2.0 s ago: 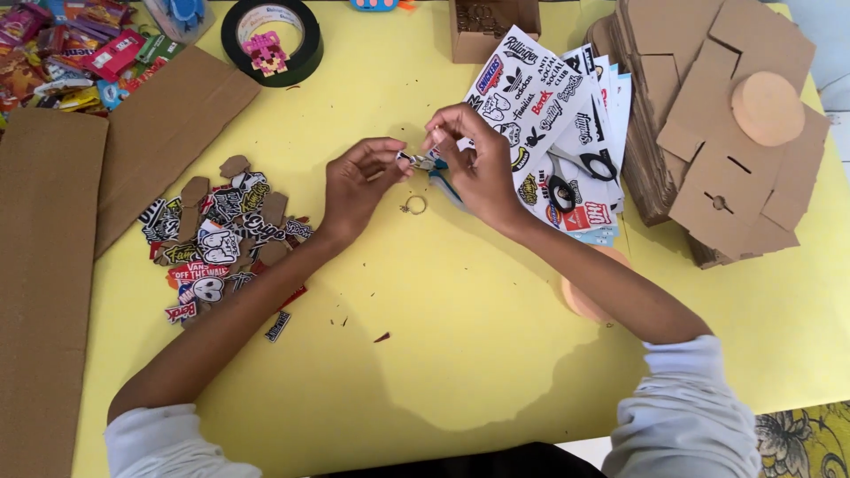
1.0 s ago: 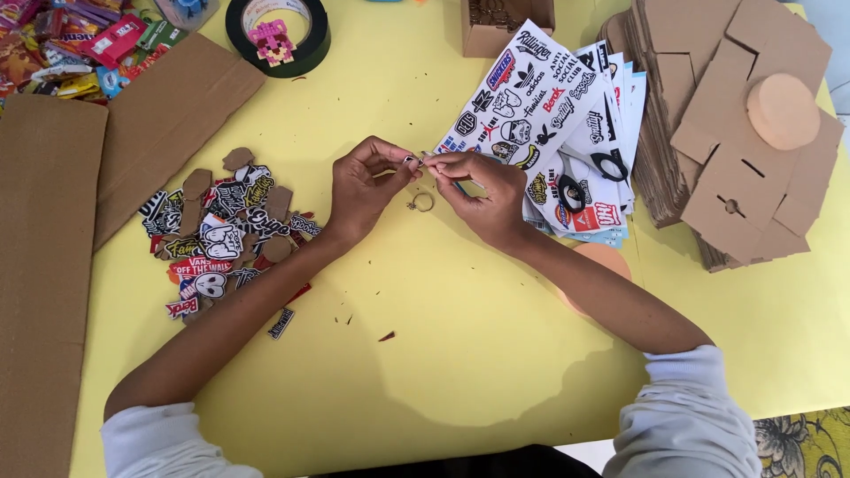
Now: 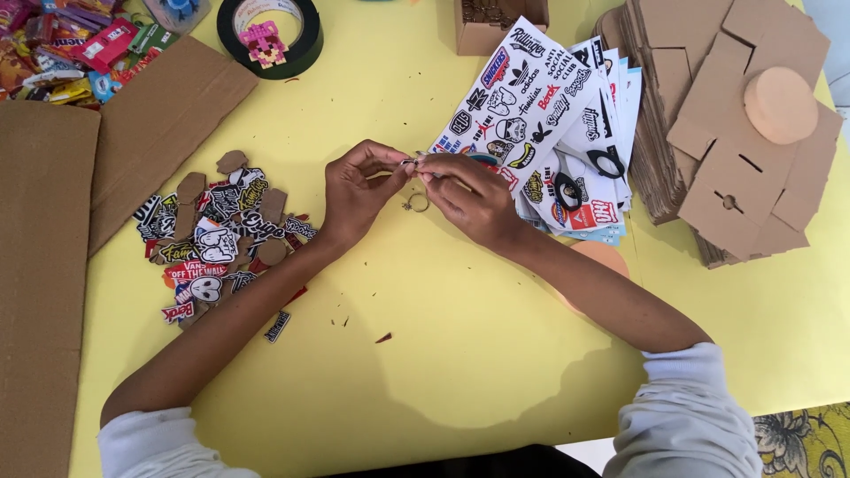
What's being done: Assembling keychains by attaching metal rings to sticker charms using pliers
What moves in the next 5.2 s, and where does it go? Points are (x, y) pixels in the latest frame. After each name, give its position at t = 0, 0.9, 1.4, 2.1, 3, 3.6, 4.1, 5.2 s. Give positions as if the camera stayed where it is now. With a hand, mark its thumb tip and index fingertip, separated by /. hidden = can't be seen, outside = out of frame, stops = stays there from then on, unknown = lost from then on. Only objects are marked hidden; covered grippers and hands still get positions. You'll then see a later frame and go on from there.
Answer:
right hand: (424, 171)/(427, 186) (429, 167)/(430, 184) (429, 168)/(429, 185) (438, 169)/(445, 186) (431, 170)/(434, 187) (429, 169)/(432, 186) (426, 168)/(435, 185) (422, 169)/(418, 159)

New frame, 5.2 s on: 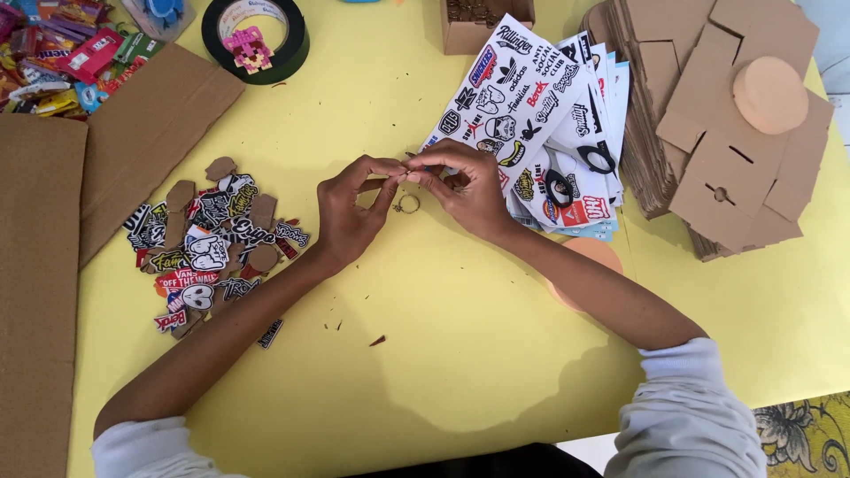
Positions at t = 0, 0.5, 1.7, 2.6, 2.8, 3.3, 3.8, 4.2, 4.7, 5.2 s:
small black-and-white sticker charm: (401, 173) (400, 170) (381, 155) (357, 149) (357, 148) (371, 149) (370, 156) (378, 172) (373, 175) (367, 169)
metal key ring with short chain: (408, 203) (408, 203) (408, 203) (408, 203) (408, 203) (408, 203) (404, 202) (407, 185) (408, 184) (402, 176)
left hand: (400, 175)/(403, 174) (396, 171)/(396, 168) (385, 161)/(356, 156) (362, 151)/(347, 150) (362, 151)/(345, 149) (376, 150)/(370, 137) (371, 155)/(379, 150) (389, 199)/(396, 169) (392, 190)/(393, 179) (389, 180)/(388, 173)
right hand: (411, 169)/(406, 159) (411, 164)/(407, 161) (356, 40)/(361, 40) (266, 61)/(270, 48) (303, 57)/outside (404, 197)/(399, 180) (397, 193)/(402, 190) (399, 173)/(404, 173) (400, 170)/(403, 172) (401, 174)/(392, 174)

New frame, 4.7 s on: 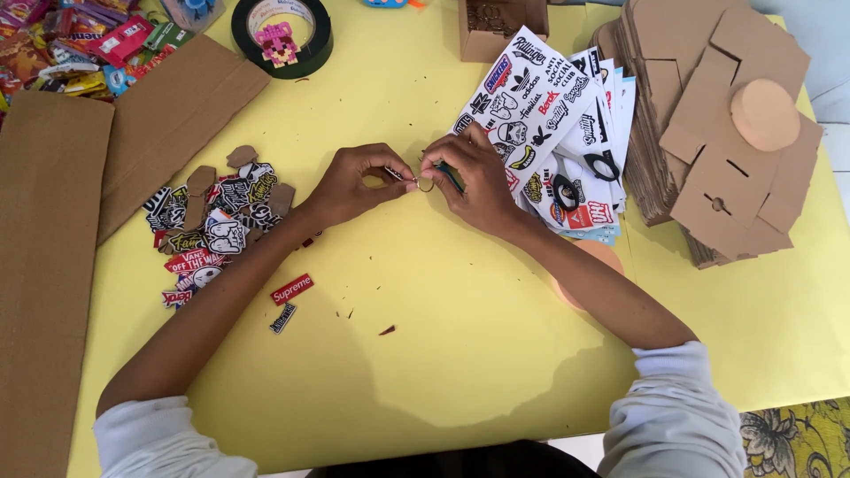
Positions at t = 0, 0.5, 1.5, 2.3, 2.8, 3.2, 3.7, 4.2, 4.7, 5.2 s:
small black-and-white sticker charm: (393, 173) (388, 166) (412, 165) (411, 169) stops
metal key ring with short chain: (425, 183) (421, 176) (432, 167) (429, 169) (428, 172) (429, 175) hidden hidden hidden hidden
left hand: (411, 188)/(413, 178) (409, 178)/(408, 172) (415, 173)/(412, 136) (416, 177)/(412, 165) (415, 177)/(412, 166) (415, 179)/(412, 168) (412, 183)/(410, 171) (416, 181)/(415, 171) (416, 182)/(414, 165) (417, 182)/(416, 172)

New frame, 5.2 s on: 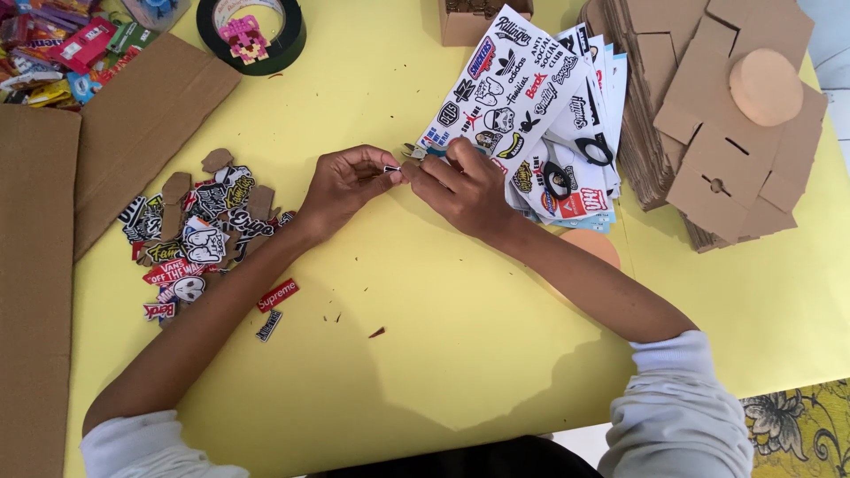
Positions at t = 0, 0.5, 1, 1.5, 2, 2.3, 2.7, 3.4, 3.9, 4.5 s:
small black-and-white sticker charm: (392, 169) (391, 172) (390, 173) (390, 161) (392, 167) (393, 167) (394, 169) (392, 169) (413, 185) (416, 205)
metal key ring with short chain: hidden hidden hidden (406, 160) (409, 169) (409, 171) (410, 173) (409, 170) (437, 188) (441, 206)
left hand: (400, 177)/(399, 167) (399, 179)/(395, 169) (399, 181)/(395, 171) (395, 167)/(390, 153) (395, 173)/(390, 157) (398, 174)/(395, 163) (399, 179)/(395, 167) (398, 178)/(391, 165) (423, 191)/(418, 176) (427, 217)/(428, 199)
right hand: (413, 166)/(410, 166) (414, 164)/(402, 162) (411, 167)/(401, 164) (417, 161)/(406, 157) (415, 157)/(403, 158) (412, 163)/(406, 167) (413, 165)/(405, 169) (413, 159)/(407, 166) (451, 174)/(444, 184) (450, 194)/(443, 203)

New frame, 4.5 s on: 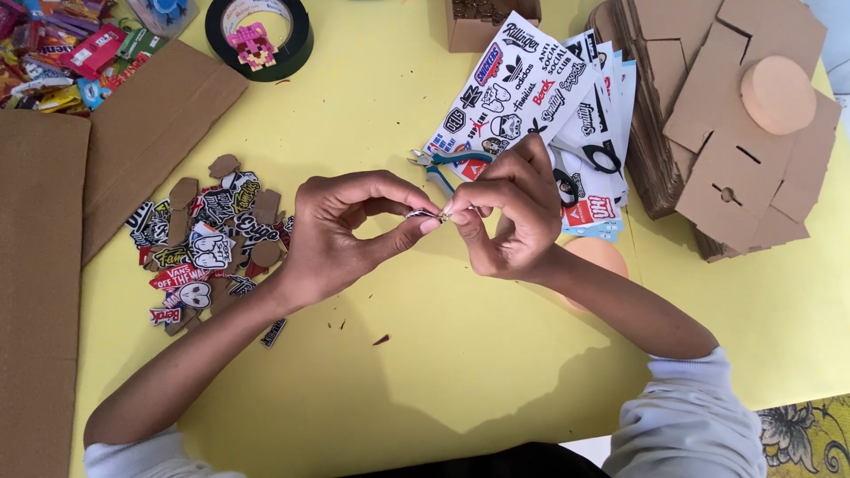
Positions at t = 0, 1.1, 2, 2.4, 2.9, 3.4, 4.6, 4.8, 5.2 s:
small black-and-white sticker charm: (421, 214) (417, 214) (423, 234) (431, 246) (426, 227) (418, 219) (395, 194) (391, 193) (395, 214)
metal key ring with short chain: (446, 215) (444, 218) (472, 223) (477, 237) (479, 229) (469, 221) (443, 192) (437, 196) (422, 208)
left hand: (432, 226)/(434, 208) (423, 225)/(419, 201) (433, 245)/(426, 224) (431, 247)/(423, 243) (435, 241)/(431, 213) (428, 227)/(426, 214) (411, 196)/(409, 187) (408, 192)/(405, 188) (413, 214)/(411, 209)
right hand: (456, 203)/(448, 212) (444, 208)/(442, 206) (459, 223)/(459, 233) (457, 239)/(452, 242) (457, 226)/(455, 225) (456, 228)/(449, 220) (440, 199)/(414, 187) (427, 195)/(419, 187) (428, 204)/(423, 191)

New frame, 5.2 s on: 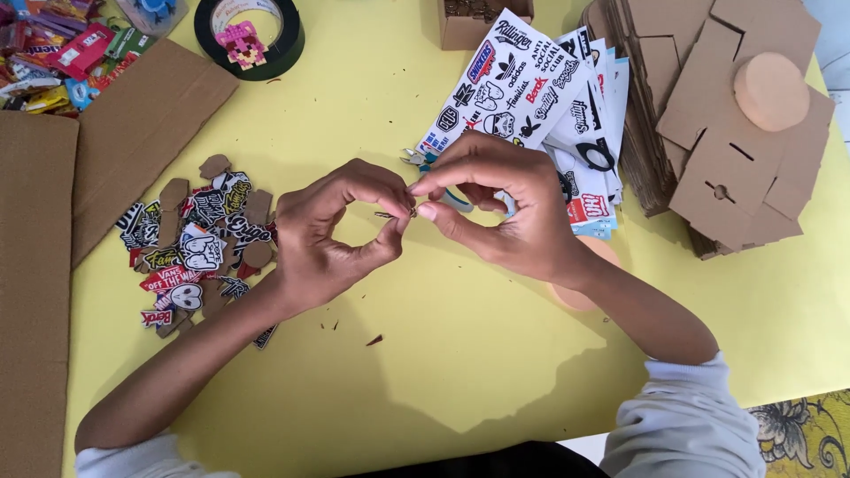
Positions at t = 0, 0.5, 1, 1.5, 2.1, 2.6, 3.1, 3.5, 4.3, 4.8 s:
small black-and-white sticker charm: (388, 215) (392, 212) (401, 203) (400, 195) (407, 206) (406, 205) (400, 186) (392, 185) hidden hidden
metal key ring with short chain: (414, 208) (418, 210) (421, 212) (423, 214) (433, 228) (433, 220) (421, 194) (410, 196) (410, 202) (415, 189)
left hand: (406, 215)/(403, 210) (405, 213)/(408, 211) (412, 212)/(415, 201) (414, 205)/(412, 189) (419, 217)/(422, 203) (416, 213)/(424, 200) (411, 192)/(414, 178) (399, 186)/(403, 181) (397, 201)/(403, 208) (397, 196)/(395, 207)
right hand: (420, 205)/(416, 192) (416, 209)/(419, 205) (418, 200)/(429, 203) (426, 196)/(429, 202) (427, 211)/(431, 220) (428, 208)/(427, 219) (431, 189)/(427, 198) (412, 192)/(407, 197) (406, 197)/(406, 209) (408, 195)/(408, 206)

